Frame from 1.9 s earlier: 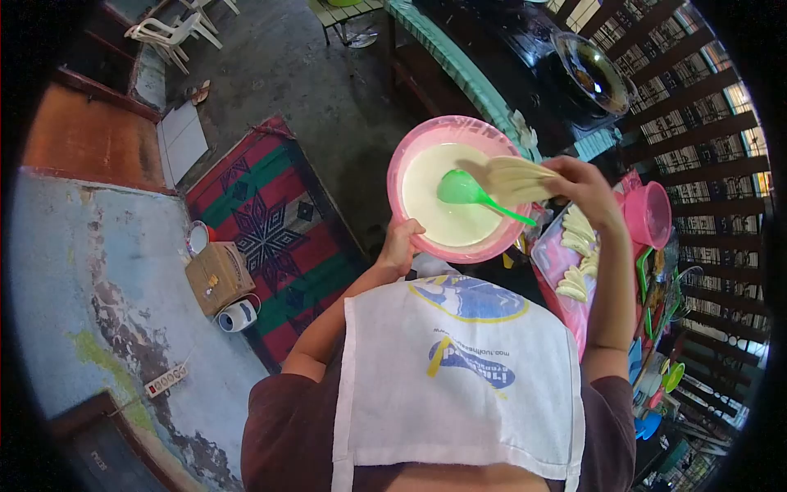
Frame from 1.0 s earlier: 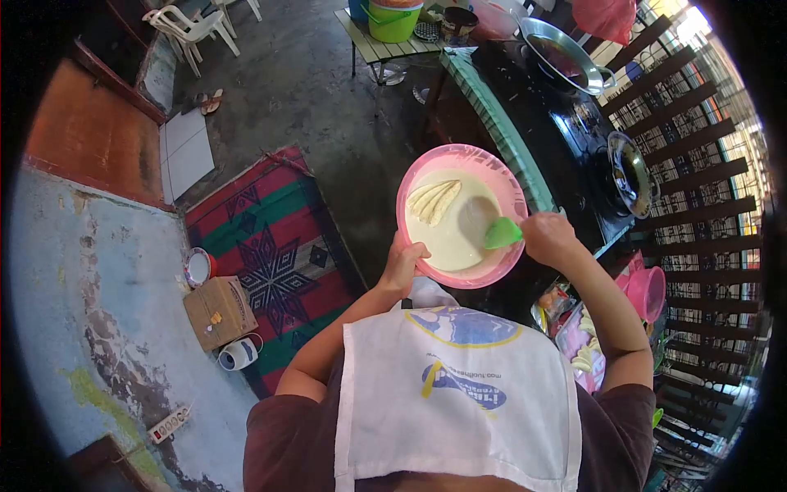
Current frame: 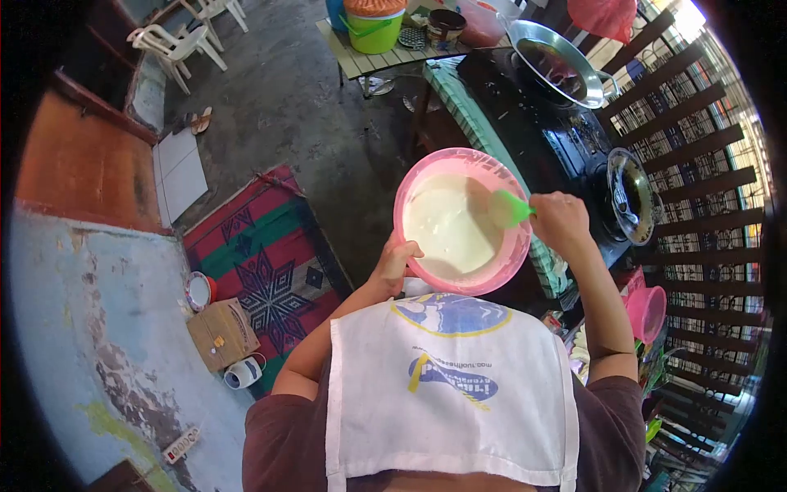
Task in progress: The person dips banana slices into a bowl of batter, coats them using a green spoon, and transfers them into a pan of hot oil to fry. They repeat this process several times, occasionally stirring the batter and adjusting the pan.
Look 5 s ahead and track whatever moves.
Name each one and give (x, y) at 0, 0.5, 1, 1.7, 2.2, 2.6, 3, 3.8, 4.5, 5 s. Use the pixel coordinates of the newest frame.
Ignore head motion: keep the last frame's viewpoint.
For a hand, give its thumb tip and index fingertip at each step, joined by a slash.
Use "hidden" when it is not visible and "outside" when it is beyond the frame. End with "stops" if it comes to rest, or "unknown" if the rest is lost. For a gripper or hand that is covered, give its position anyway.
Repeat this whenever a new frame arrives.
pink batter bowl: (462, 221) (486, 189) (468, 157) (445, 123) (430, 113) (450, 92) (511, 52) (508, 59) (495, 110) (528, 220)
green plastic spoon: (514, 210) (520, 165) (495, 153) (448, 116) (438, 118) (478, 100) (566, 45) (575, 61) (520, 114) (535, 235)
fan-sliced banana: (437, 224) (469, 194) (458, 156) (426, 117) (413, 117) (448, 94) (537, 28) (553, 58) stops
left hand: (419, 252)/(422, 225) (443, 212)/(449, 190) (426, 172)/(435, 158) (399, 131)/(410, 123) (386, 116)/(398, 112) (404, 93)/(419, 91) (467, 49)/(477, 53) (466, 55)/(474, 59) (438, 96)/(449, 98) (484, 199)/(496, 193)
right hand: (537, 215)/(538, 210) (541, 172)/(540, 167) (516, 161)/(516, 159) (459, 125)/(465, 125) (451, 125)/(456, 126) (493, 107)/(494, 109) (580, 54)/(578, 58) (584, 67)/(588, 67) (535, 149)/(535, 135) (598, 344)/(600, 346)

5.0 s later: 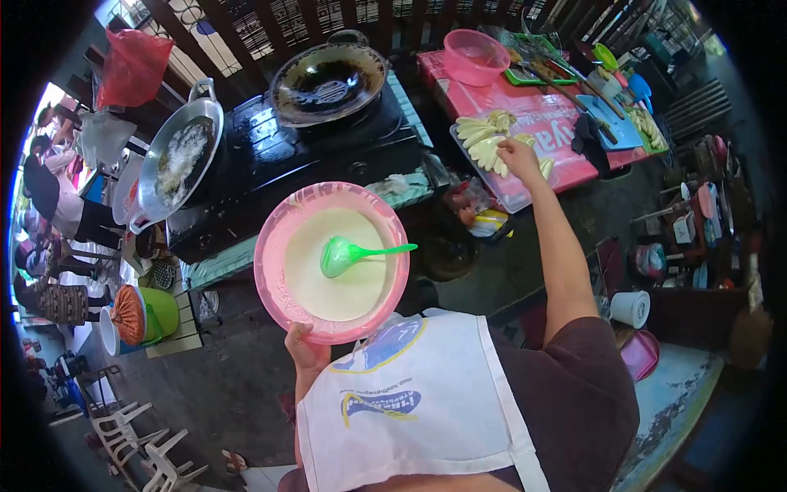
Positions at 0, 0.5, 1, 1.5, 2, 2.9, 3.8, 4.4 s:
pink batter bowl: (332, 262) (385, 230) (359, 237) (292, 292) (255, 337) (245, 342) (250, 349) (245, 349)
green plastic spoon: (349, 255) (401, 223) (374, 229) (300, 284) (257, 330) (248, 345) (247, 328) (243, 346)
fan-sliced banana: (488, 153) (484, 155) (501, 144) (276, 260) (244, 349) (238, 355) (237, 365) (231, 369)
left hand: (306, 326)/(303, 297) (372, 297)/(368, 280) (356, 294)/(355, 272) (298, 343)/(295, 318) (269, 379)/(261, 355) (257, 382)/(253, 360) (258, 388)/(253, 362) (253, 387)/(245, 359)
right hand: (496, 150)/(499, 144) (494, 147)/(497, 143) (505, 130)/(511, 125) (282, 232)/(278, 219) (274, 314)/(263, 315) (246, 336)/(247, 326) (252, 321)/(255, 312) (248, 345)/(252, 332)

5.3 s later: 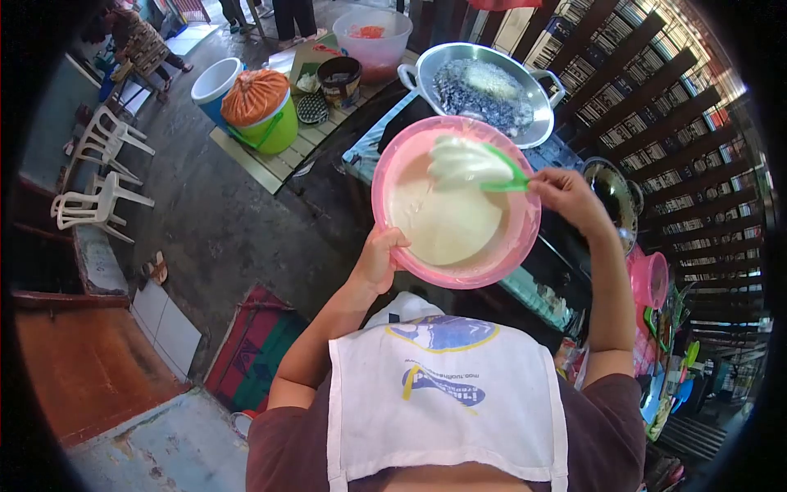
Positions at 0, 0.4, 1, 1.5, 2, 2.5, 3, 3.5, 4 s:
pink batter bowl: (456, 202) (457, 193) (453, 218) (496, 308) (547, 333) (548, 325) (518, 330) (449, 322) (422, 319)
green plastic spoon: (513, 178) (519, 106) (538, 132) (496, 327) (546, 351) (555, 339) (528, 347) (483, 326) (455, 346)
fan-sliced banana: (467, 164) (495, 99) (479, 99) hidden hidden hidden hidden hidden hidden
fan-sliced banana: hidden hidden hidden (636, 359) (612, 326) (622, 331) (507, 345) (413, 342) (378, 341)
left hand: (403, 238)/(415, 219) (410, 235)/(419, 215) (401, 257)/(410, 235) (438, 328)/(450, 307) (509, 362)/(513, 334) (509, 354)/(512, 339) (476, 361)/(483, 326) (406, 355)/(411, 321) (380, 350)/(386, 319)
right hand: (531, 186)/(528, 191) (532, 109)/(535, 109) (564, 153)/(563, 154) (560, 339)/(562, 327) (615, 329)/(617, 332) (626, 326)/(629, 328) (543, 335)/(549, 323) (511, 335)/(512, 327) (480, 342)/(483, 337)

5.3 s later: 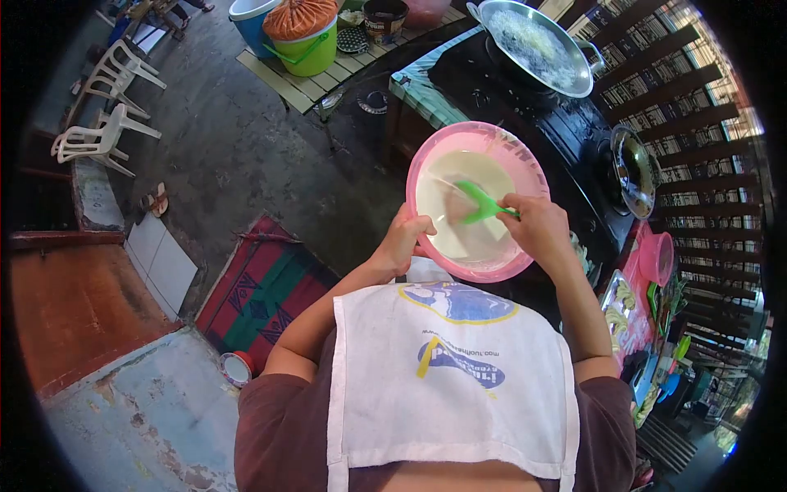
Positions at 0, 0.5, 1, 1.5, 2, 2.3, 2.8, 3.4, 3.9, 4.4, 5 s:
pink batter bowl: (478, 202) (465, 196) (496, 148) (522, 100) (513, 117) (511, 131) (527, 228) (586, 270) (592, 269) (589, 253) (570, 208)
green plastic spoon: (483, 205) (468, 197) (529, 152) (601, 70) (584, 55) (612, 79) (552, 242) (593, 279) (601, 278) (602, 266) (591, 227)
fan-sliced banana: (453, 200) (433, 189) (496, 132) (583, 49) (570, 58) hidden hidden hidden hidden hidden hidden
fan-sliced banana: (618, 318) (618, 318) (618, 318) (618, 318) (618, 318) (618, 318) (618, 318) (605, 315) (614, 314) (590, 245) (551, 195)
left hand: (432, 227)/(439, 204) (417, 222)/(425, 196) (449, 169)/(456, 150) (479, 117)/(487, 112) (470, 137)/(475, 128) (463, 155)/(467, 146) (479, 235)/(488, 221) (565, 283)/(562, 262) (572, 285)/(566, 263) (559, 265)/(560, 242) (534, 216)/(539, 201)
right hand: (506, 216)/(510, 207) (487, 210)/(490, 202) (549, 166)/(547, 159) (614, 83)/(613, 83) (599, 62)/(598, 62) (628, 101)/(628, 99) (573, 262)/(571, 257) (617, 322)/(619, 312) (621, 316)/(620, 318) (615, 254)/(615, 243) (615, 239)/(613, 239)

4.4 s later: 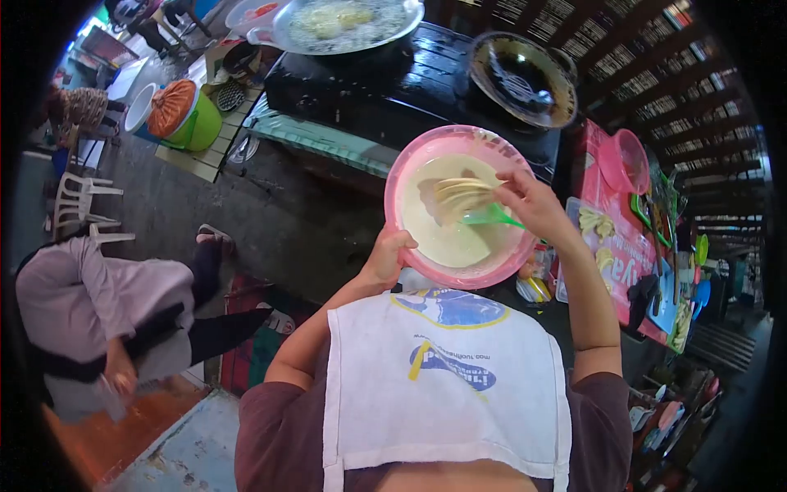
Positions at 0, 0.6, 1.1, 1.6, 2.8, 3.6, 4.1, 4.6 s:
pink batter bowl: (462, 207) (394, 171) (375, 163) (361, 162) (321, 171) (298, 103) (310, 118) (305, 115)
green plastic spoon: (489, 215) (421, 182) (418, 184) (394, 147) (331, 171) (355, 24) outside outside
fan-sliced banana: (462, 196) (333, 158) (305, 149) (291, 152) (261, 174) (281, 23) outside hidden
left hand: (412, 242)/(421, 210) (345, 205)/(362, 181) (327, 200)/(345, 171) (315, 199)/(334, 173) (279, 209)/(300, 180) (256, 150)/(270, 126) (266, 170)/(281, 147) (263, 167)/(277, 144)
right hand: (499, 194)/(500, 178) (460, 180)/(460, 181) (447, 176)/(452, 175) (426, 145)/(434, 142) (350, 174)/(360, 166) (383, 24)/(390, 28) outside outside

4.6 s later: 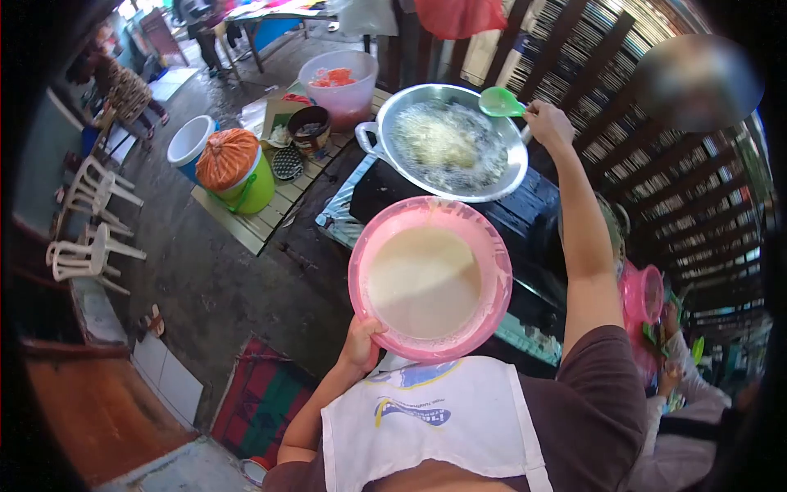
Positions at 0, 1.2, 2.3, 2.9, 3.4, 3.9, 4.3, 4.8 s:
pink batter bowl: (430, 278) (553, 351) (545, 352) (494, 348) (471, 343) (461, 338) (457, 343) (458, 344)
green plastic spoon: (504, 105) (558, 370) (552, 371) (512, 362) (511, 363) (481, 341) (491, 329) (470, 354)
fan-sliced banana: hidden (606, 405) (638, 371) (466, 344) (435, 341) (429, 336) (435, 347) (431, 353)
left hand: (383, 326)/(391, 296) (524, 380)/(521, 358) (496, 381)/(504, 365) (447, 382)/(453, 349) (424, 376)/(433, 341) (416, 370)/(428, 338) (408, 371)/(424, 341) (407, 368)/(420, 336)
right hand: (527, 113)/(531, 114) (616, 411)/(620, 404) (651, 374)/(653, 365) (536, 374)/(537, 363) (538, 362)/(541, 355) (513, 349)/(515, 337) (519, 337)/(523, 325) (491, 365)/(495, 353)

